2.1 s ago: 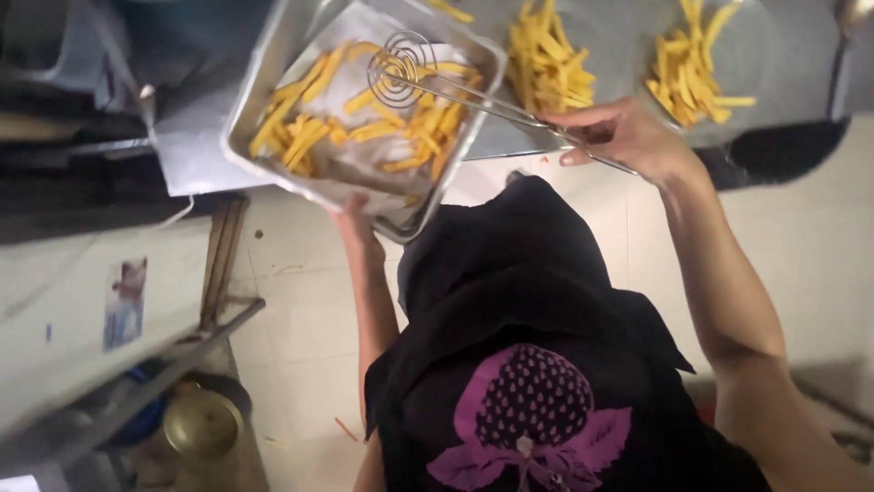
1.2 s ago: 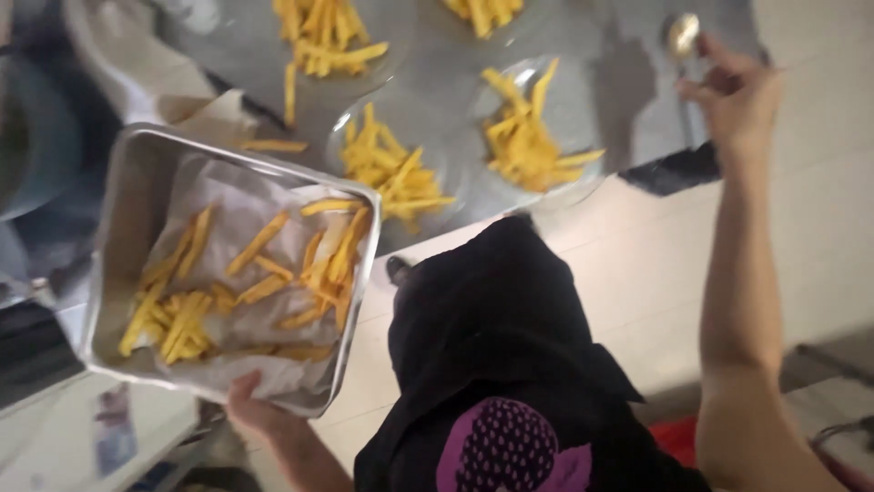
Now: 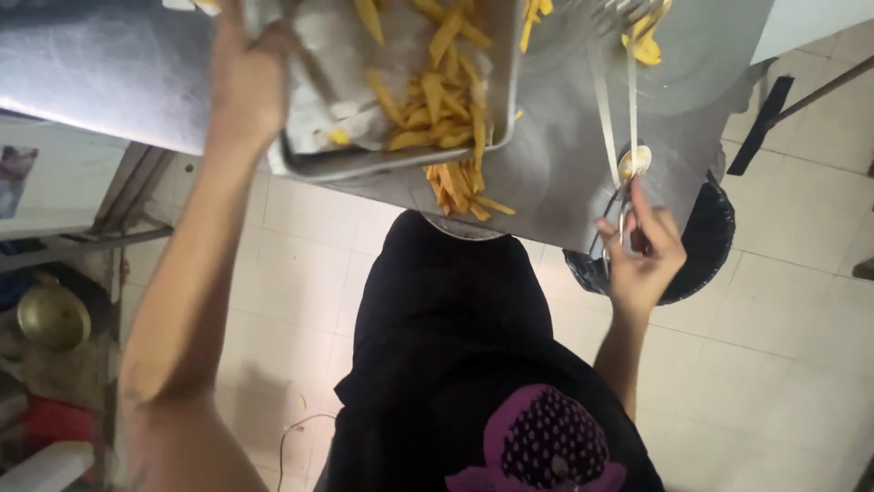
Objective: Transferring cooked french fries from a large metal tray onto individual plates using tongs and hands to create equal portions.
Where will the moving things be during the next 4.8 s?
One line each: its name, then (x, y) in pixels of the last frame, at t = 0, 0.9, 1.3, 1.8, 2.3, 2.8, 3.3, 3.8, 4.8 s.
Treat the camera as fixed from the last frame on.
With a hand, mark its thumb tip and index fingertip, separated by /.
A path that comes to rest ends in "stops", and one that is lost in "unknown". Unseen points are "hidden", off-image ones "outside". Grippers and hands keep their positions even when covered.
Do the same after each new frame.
metal tray lined with paper: (396, 68) (540, 16) (654, 78) (701, 122) (714, 139) (720, 154) (691, 180) (674, 203) (643, 194)
wire tongs: (619, 130) (645, 136) (754, 109) (667, 118) (662, 132) (706, 117) (730, 109) (748, 112) (809, 85)
heap of french fries: (437, 89) (611, 9) (662, 27) (680, 39) (698, 51) (710, 65) (704, 69) (725, 78) (703, 69)
left hand: (273, 37)/outside (506, 62)/(427, 8) (632, 113)/(556, 95) (688, 181)/(688, 123) (674, 188)/(758, 115) (680, 206)/(769, 132) (672, 212)/(701, 164) (628, 234)/(609, 197) (617, 216)/(610, 189)
right hand: (600, 221)/(641, 187) (715, 204)/(713, 166) (806, 184)/(827, 152) (730, 199)/(753, 159) (730, 214)/(748, 174) (752, 210)/(771, 168) (756, 205)/(795, 162) (780, 206)/(826, 163) outside

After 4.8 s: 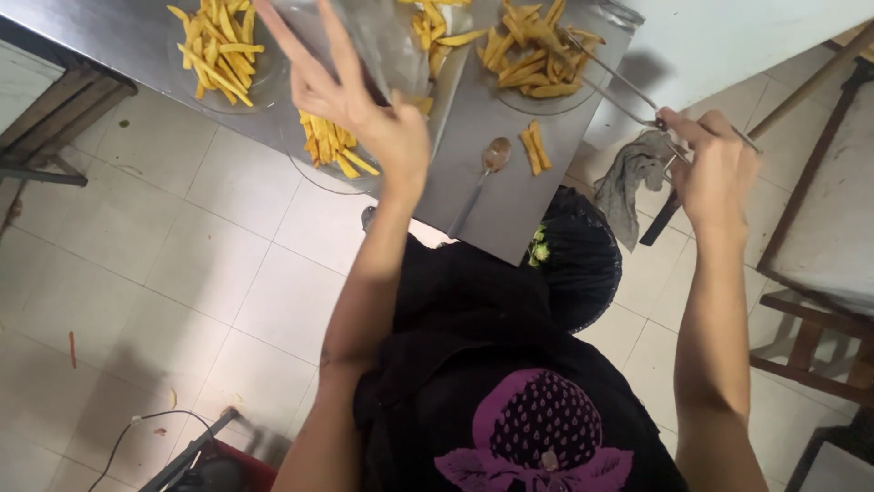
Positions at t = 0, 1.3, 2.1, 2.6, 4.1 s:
metal tray lined with paper: (382, 55) outside outside stops
wire tongs: (631, 98) outside stops
heap of french fries: (537, 52) outside hidden hidden outside
pair of short french fries: (535, 148) (535, 148) (521, 137) (342, 83) (342, 83)
left hand: (390, 107)/(316, 4) outside outside outside (524, 46)/outside
right hand: (676, 154)/(663, 116) (124, 43)/(89, 12) (509, 150)/(507, 141) (369, 81)/(364, 48) (533, 68)/(544, 3)

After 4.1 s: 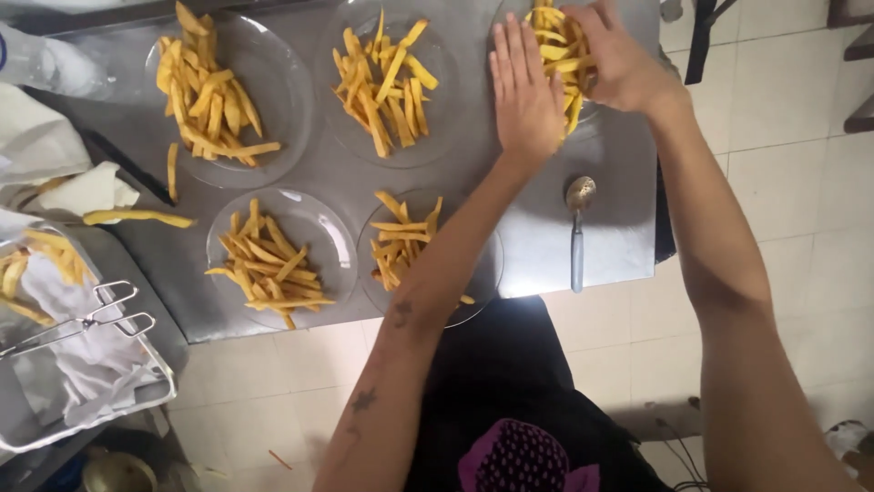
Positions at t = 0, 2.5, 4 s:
heap of french fries: (563, 57) (538, 58) (538, 58)
long french fry: (139, 216) (139, 216) (120, 195)
left hand: (554, 66)/(523, 22) (91, 251)/(33, 241) (139, 210)/(132, 181)
right hand: (581, 87)/(562, 12) (4, 268)/outside (574, 130)/(552, 89)

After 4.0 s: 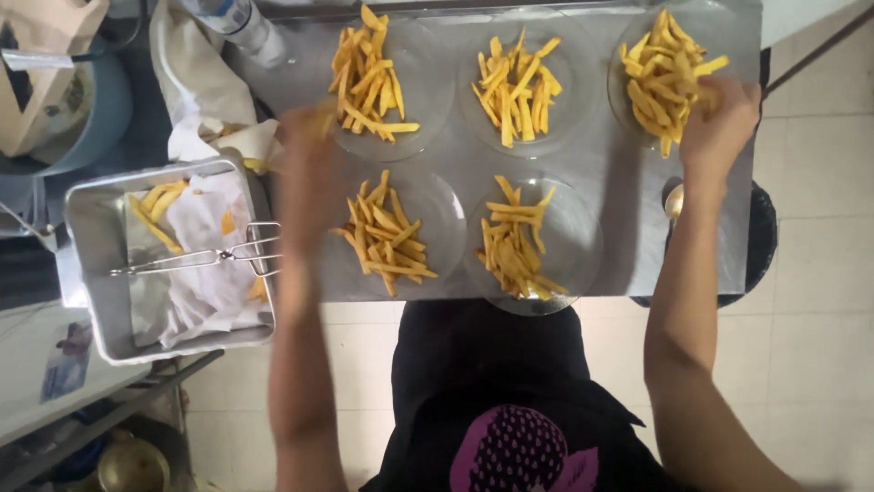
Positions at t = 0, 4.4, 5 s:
small bunch of long french fries: (157, 212) (172, 191) (151, 260)
left hand: (315, 148)/(319, 122) (150, 188)/(138, 173) (161, 269)/(128, 271)

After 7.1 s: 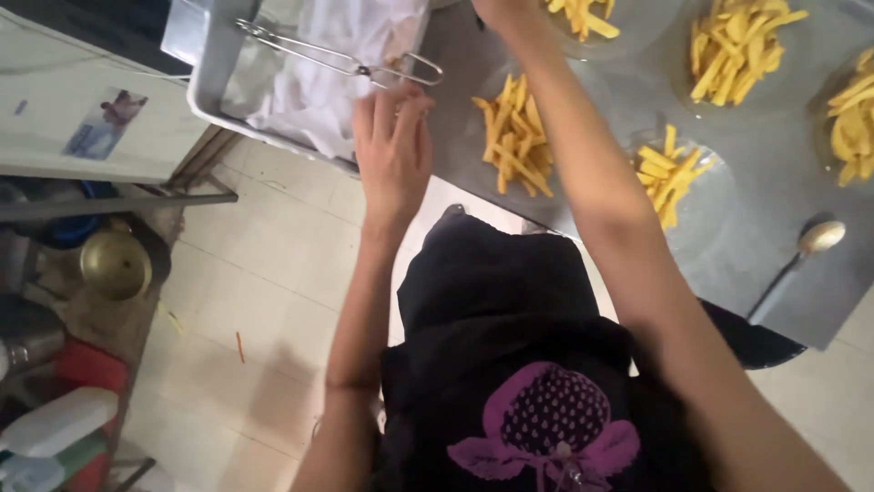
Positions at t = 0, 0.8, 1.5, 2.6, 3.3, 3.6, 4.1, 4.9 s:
single french fry: hidden hidden hidden (358, 120) (213, 319) hidden hidden hidden
short piece of french fry: hidden hidden hidden (385, 122) (330, 137) (303, 141) (303, 141) hidden
left hand: (414, 118)/(431, 105) (395, 36)/(385, 27) (391, 60)/(389, 43) (353, 127)/(353, 119) (215, 335)/(219, 298) (88, 446)/(101, 444) (364, 143)/(369, 127) outside
right hand: (540, 10)/(552, 33) (543, 149)/(547, 130) (547, 224)/(551, 214) (357, 120)/(352, 118) (327, 141)/(326, 118) (351, 168)/(349, 125) (548, 250)/(576, 231) (548, 186)/(587, 156)

